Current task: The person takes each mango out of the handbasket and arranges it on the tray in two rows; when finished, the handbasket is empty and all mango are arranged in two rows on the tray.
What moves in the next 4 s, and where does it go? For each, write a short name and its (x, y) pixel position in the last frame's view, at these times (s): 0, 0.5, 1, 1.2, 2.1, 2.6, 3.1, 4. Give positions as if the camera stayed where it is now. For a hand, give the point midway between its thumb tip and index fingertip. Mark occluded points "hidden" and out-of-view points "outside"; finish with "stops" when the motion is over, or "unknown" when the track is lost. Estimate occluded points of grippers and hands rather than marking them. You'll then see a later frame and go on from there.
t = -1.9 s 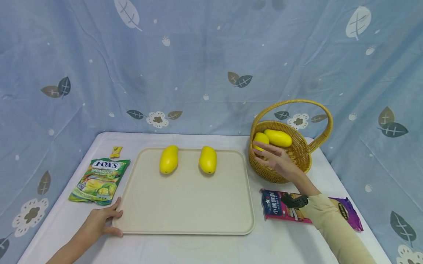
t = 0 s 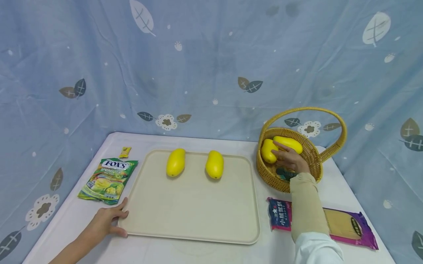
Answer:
yellow mango: (269, 151) (269, 152) (270, 153) (272, 151) (272, 156) (273, 157) (275, 158) (263, 172)
right hand: (275, 147) (274, 149) (277, 149) (279, 147) (279, 150) (281, 151) (284, 153) (271, 168)

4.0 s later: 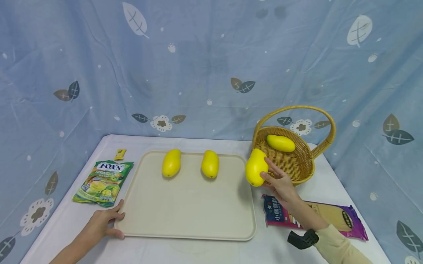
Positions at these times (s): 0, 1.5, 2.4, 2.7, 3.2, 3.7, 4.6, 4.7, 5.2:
yellow mango: (256, 168) (210, 204) (175, 200) (166, 202) (166, 201) (164, 202) (161, 201) stops
right hand: (264, 165) (216, 202) (178, 197) (168, 199) (168, 199) (168, 203) (181, 200) (185, 198) (208, 186)

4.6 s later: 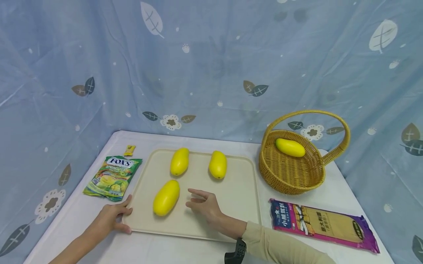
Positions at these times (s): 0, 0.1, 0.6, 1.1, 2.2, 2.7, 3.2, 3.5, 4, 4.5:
yellow mango: (290, 147) (290, 147) (290, 147) (290, 147) (282, 150) (281, 150) (282, 152) (282, 152) (282, 154) (281, 156)
right hand: (188, 199) (192, 198) (216, 186) (277, 159) (298, 146) (292, 147) (287, 148) (288, 149) (289, 150) (288, 153)

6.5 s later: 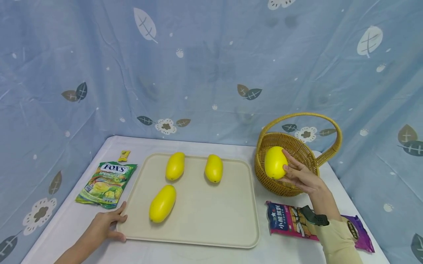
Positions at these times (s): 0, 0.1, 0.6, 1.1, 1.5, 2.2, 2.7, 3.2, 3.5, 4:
yellow mango: (276, 163) (274, 165) (262, 176) (250, 191) (240, 198) (226, 205) (215, 204) stops
right hand: (284, 159) (283, 161) (272, 173) (259, 187) (250, 196) (233, 203) (219, 202) stops

